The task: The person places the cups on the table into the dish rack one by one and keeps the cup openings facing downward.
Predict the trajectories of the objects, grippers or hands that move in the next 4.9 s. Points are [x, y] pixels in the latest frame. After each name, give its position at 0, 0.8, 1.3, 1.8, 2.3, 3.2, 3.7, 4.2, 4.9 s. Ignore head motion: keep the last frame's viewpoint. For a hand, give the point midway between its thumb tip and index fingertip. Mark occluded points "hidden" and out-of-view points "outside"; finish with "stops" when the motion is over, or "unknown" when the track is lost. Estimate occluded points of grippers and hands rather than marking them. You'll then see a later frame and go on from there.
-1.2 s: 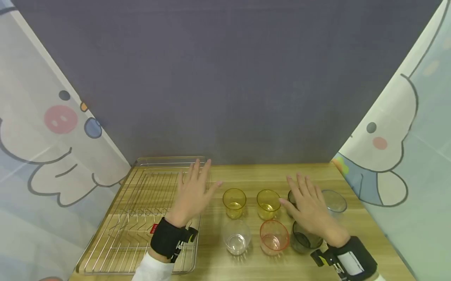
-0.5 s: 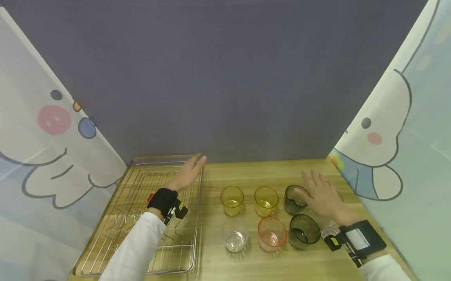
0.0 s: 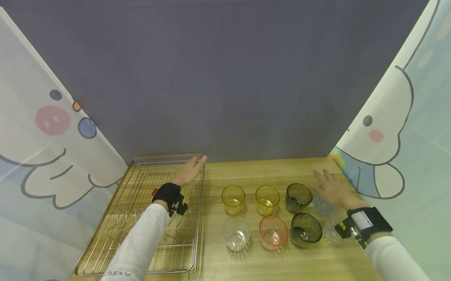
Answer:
clear blue-tinted glass cup: [325, 204] [325, 204] [326, 200] [325, 199] [324, 195] [321, 185] [318, 180] [315, 176] [290, 163]
left hand: [201, 157] [190, 159] [192, 159] [192, 158] [189, 156] [189, 156] [189, 156] [188, 156] [200, 151]
right hand: [315, 180] [324, 196] [324, 200] [325, 199] [327, 193] [324, 185] [322, 180] [319, 174] [294, 158]

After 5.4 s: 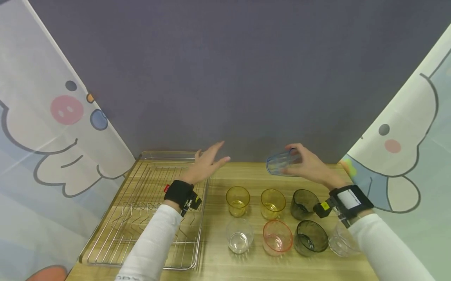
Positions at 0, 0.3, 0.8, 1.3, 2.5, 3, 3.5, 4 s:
clear blue-tinted glass cup: [283, 162] [275, 164] [271, 167] [264, 169] [244, 171] [230, 171] [218, 173] [200, 180]
left hand: [226, 149] [243, 154] [265, 166] [262, 164] [241, 159] [227, 159] [214, 161] [199, 170]
right hand: [286, 159] [277, 162] [273, 166] [269, 168] [268, 158] [275, 150] [275, 146] [263, 147]

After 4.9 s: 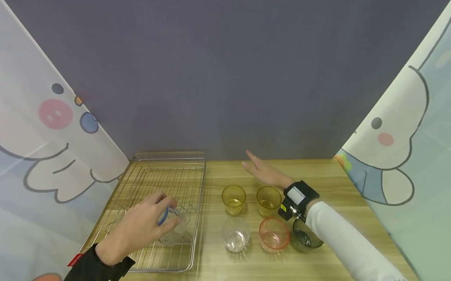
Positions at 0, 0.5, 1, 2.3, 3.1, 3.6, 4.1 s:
clear blue-tinted glass cup: [173, 226] [168, 241] [169, 250] [173, 251] [175, 252] [177, 253] [172, 252]
left hand: [176, 218] [172, 236] [173, 246] [179, 247] [182, 246] [187, 240] [188, 210]
right hand: [244, 157] [240, 162] [237, 165] [223, 184] [213, 197] [220, 189] [228, 178]

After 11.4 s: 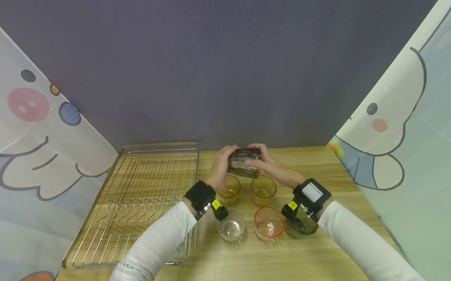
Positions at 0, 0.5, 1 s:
dark smoky glass cup: [245, 162] [233, 159] [225, 159]
left hand: [238, 148] [228, 145] [219, 144]
right hand: [248, 154] [258, 147] [264, 141]

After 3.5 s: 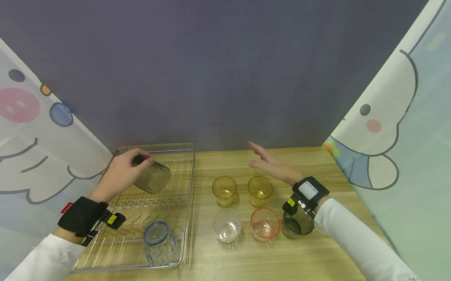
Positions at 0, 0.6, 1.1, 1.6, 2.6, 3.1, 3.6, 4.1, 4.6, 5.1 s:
dark smoky glass cup: [151, 175] [136, 199] [124, 219] [117, 235] [130, 245] [133, 248] [132, 249] stops
left hand: [146, 160] [132, 184] [123, 205] [118, 223] [132, 234] [136, 240] [137, 234] [137, 229] [136, 221] [137, 212]
right hand: [248, 151] [236, 161] [225, 166] [214, 176] [208, 184] [203, 194] [210, 188] [227, 173] [234, 167] [238, 166]

